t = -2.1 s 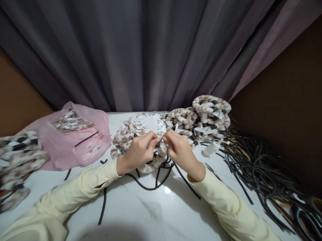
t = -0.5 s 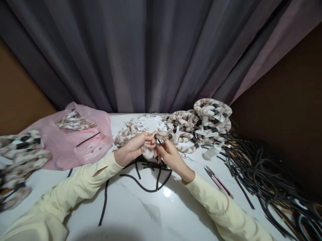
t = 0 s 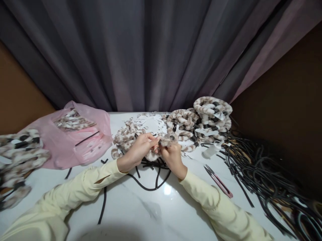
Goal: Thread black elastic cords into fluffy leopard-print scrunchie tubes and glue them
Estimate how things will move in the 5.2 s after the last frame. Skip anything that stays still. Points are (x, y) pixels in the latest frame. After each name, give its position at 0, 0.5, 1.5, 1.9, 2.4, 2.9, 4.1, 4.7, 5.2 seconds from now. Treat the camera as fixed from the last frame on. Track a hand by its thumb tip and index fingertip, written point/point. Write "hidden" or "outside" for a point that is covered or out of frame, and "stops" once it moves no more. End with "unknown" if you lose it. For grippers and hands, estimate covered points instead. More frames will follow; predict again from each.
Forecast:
fluffy leopard-print scrunchie with black cord: (158, 148) (158, 148) (157, 147) (157, 150) (155, 160) (155, 156) (158, 154) (157, 156) (157, 152)
left hand: (163, 138)/(156, 145) (158, 145)/(159, 150) (159, 137)/(161, 137) (159, 139)/(158, 146) (162, 139)/(158, 147) (161, 137)/(157, 144) (161, 139)/(155, 144) (160, 134)/(154, 141) (158, 131)/(152, 139)
right hand: (162, 145)/(160, 152) (159, 148)/(160, 161) (159, 148)/(156, 152) (171, 151)/(163, 152) (165, 138)/(166, 145) (165, 136)/(164, 132) (161, 145)/(161, 151) (159, 143)/(159, 142) (169, 145)/(165, 148)

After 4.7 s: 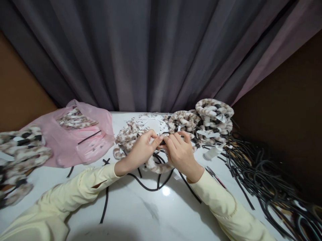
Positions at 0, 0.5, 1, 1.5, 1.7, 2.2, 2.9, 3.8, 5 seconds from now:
fluffy leopard-print scrunchie with black cord: (160, 156) (161, 153) (156, 146) (157, 146) (158, 148) (159, 148) (161, 150) (158, 166) (155, 150)
left hand: (163, 135)/(157, 142) (161, 131)/(155, 139) (160, 131)/(153, 136) (165, 134)/(156, 139) (165, 135)/(155, 140) (166, 135)/(160, 143) (162, 145)/(162, 149) (165, 140)/(164, 146) (159, 127)/(155, 131)
right hand: (162, 143)/(161, 142) (173, 145)/(169, 149) (155, 146)/(151, 143) (164, 145)/(161, 155) (165, 149)/(160, 155) (162, 144)/(154, 144) (163, 154)/(157, 160) (182, 146)/(175, 150) (160, 152)/(157, 139)

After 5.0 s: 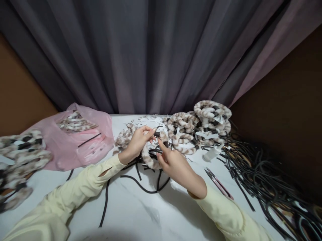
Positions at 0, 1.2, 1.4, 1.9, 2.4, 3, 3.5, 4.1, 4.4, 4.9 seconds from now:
fluffy leopard-print scrunchie with black cord: (154, 151) (156, 150) (157, 153) (154, 162) (160, 151) (161, 156) (166, 156) (169, 157) stops
left hand: (157, 129)/(154, 133) (160, 142)/(161, 144) (161, 141)/(161, 144) (162, 139)/(162, 143) (163, 144)/(166, 146) (162, 160)/(165, 162) (170, 160)/(173, 158) (173, 165)/(174, 166) (173, 166)/(175, 164) (169, 168)/(173, 166)
right hand: (159, 153)/(156, 141) (157, 149)/(161, 159) (165, 149)/(163, 153) (171, 146)/(166, 147) (165, 140)/(165, 149) (166, 154)/(168, 157) (178, 162)/(172, 165) (178, 168)/(181, 152) (180, 170)/(184, 159) (177, 169)/(177, 155)

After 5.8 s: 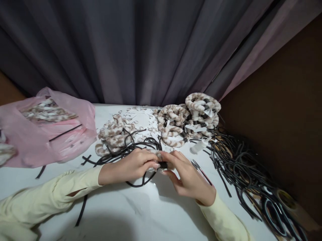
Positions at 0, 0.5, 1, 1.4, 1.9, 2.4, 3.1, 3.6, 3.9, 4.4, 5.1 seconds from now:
fluffy leopard-print scrunchie with black cord: (158, 161) (158, 160) (157, 160) (157, 161) (158, 161) (156, 163) (152, 166) (154, 164) (157, 164) (158, 166) (151, 154)
left hand: (157, 162)/(160, 166) (161, 162)/(156, 169) (161, 161)/(157, 170) (159, 159)/(152, 168) (160, 160)/(157, 167) (163, 162)/(158, 169) (160, 158)/(151, 164) (160, 159)/(156, 166) (158, 163)/(153, 172) (155, 169)/(152, 174) (158, 165)/(160, 161)
right hand: (167, 169)/(159, 153) (168, 166)/(158, 159) (171, 165)/(160, 159) (166, 163)/(159, 157) (168, 164)/(159, 159) (169, 166)/(158, 160) (165, 169)/(159, 166) (170, 170)/(161, 166) (169, 168)/(160, 167) (166, 162)/(162, 167) (164, 161)/(159, 160)

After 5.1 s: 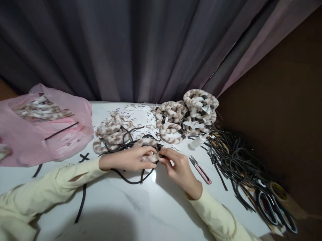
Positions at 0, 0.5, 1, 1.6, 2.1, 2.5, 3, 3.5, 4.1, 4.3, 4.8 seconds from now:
fluffy leopard-print scrunchie with black cord: (149, 151) (146, 152) (145, 152) (144, 152) (143, 152) stops
small white glue bottle: (196, 143) (196, 143) (196, 143) (196, 143) (196, 143) (196, 143) (196, 143) (196, 143) (175, 165) stops
left hand: (156, 162)/(158, 158) (164, 157)/(159, 160) (161, 151)/(156, 156) (160, 148)/(154, 155) (159, 147)/(155, 153) (158, 148)/(154, 151) (160, 148)/(154, 151) (159, 148)/(154, 152) stops
right hand: (162, 157)/(157, 156) (161, 159)/(157, 150) (162, 157)/(159, 155) (158, 158)/(155, 160) (161, 156)/(156, 157) (160, 157)/(155, 156) (188, 149)/(188, 150) (190, 144)/(190, 144) (176, 170)/(176, 163) (174, 168)/(175, 161) (174, 165)/(175, 161)

